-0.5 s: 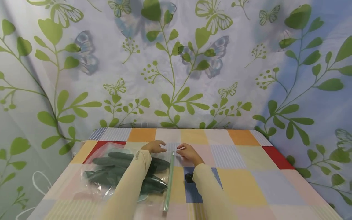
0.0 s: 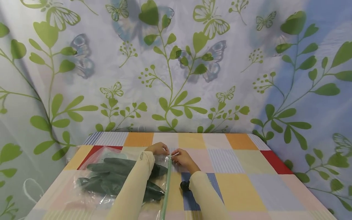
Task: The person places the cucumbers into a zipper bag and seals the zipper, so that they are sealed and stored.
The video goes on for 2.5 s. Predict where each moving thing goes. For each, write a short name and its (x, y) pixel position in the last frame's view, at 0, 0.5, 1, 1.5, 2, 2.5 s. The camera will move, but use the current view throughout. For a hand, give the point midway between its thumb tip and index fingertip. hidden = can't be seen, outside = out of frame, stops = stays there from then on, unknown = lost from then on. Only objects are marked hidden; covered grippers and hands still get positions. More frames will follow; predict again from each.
left hand: (171, 155) (168, 150) (166, 146) (167, 143) (165, 143) unknown
right hand: (173, 158) (171, 157) (170, 164) (171, 174) (171, 186) unknown

